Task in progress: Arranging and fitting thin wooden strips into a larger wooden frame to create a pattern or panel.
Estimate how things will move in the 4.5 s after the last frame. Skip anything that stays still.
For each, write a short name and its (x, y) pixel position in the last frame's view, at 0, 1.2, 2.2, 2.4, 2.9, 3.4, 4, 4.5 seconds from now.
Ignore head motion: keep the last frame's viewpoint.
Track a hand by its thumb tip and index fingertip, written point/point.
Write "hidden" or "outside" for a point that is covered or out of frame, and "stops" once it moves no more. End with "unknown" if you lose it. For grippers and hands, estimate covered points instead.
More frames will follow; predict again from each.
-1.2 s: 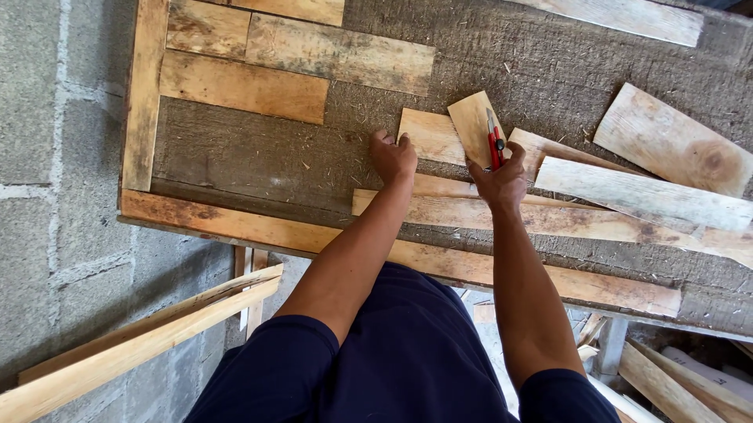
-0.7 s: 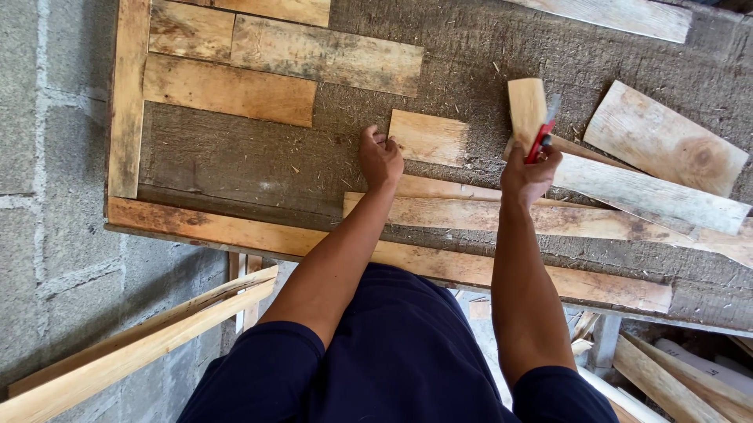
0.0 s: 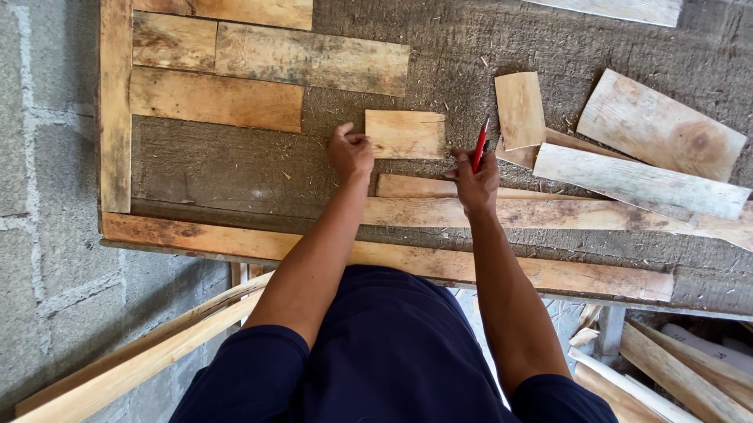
short wooden strip with a splintered end: (405, 134) (404, 130) (400, 127) (392, 130) (328, 149) (244, 128) (142, 137) (143, 136)
red utility knife: (480, 147) (496, 183) (483, 175) (479, 175) (470, 169) stops
left hand: (368, 141)/(353, 126) (361, 132)/(356, 119) (356, 140)/(350, 122) (354, 155)/(353, 147) (340, 185)/(346, 173) (274, 189)/(272, 183) (91, 153)/(87, 133) (102, 155)/(104, 135)
right hand: (463, 154)/(467, 153) (478, 189)/(483, 188) (469, 185)/(477, 182) (470, 188)/(483, 185) (367, 194)/(370, 177) (282, 150)/(283, 156) (176, 133)/(185, 145) (171, 130)/(181, 137)

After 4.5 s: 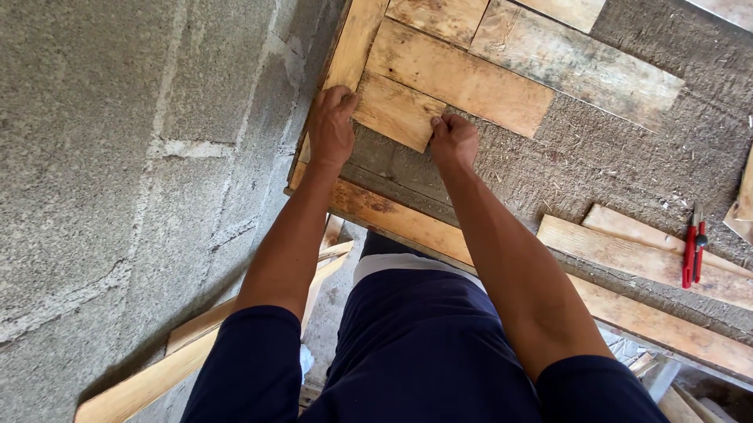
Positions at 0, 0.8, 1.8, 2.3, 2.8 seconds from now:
left hand: (341, 114)/(355, 96) (372, 127)/(355, 97) (370, 128)/(355, 96) (348, 110)/(354, 92) (360, 106)/(357, 80)

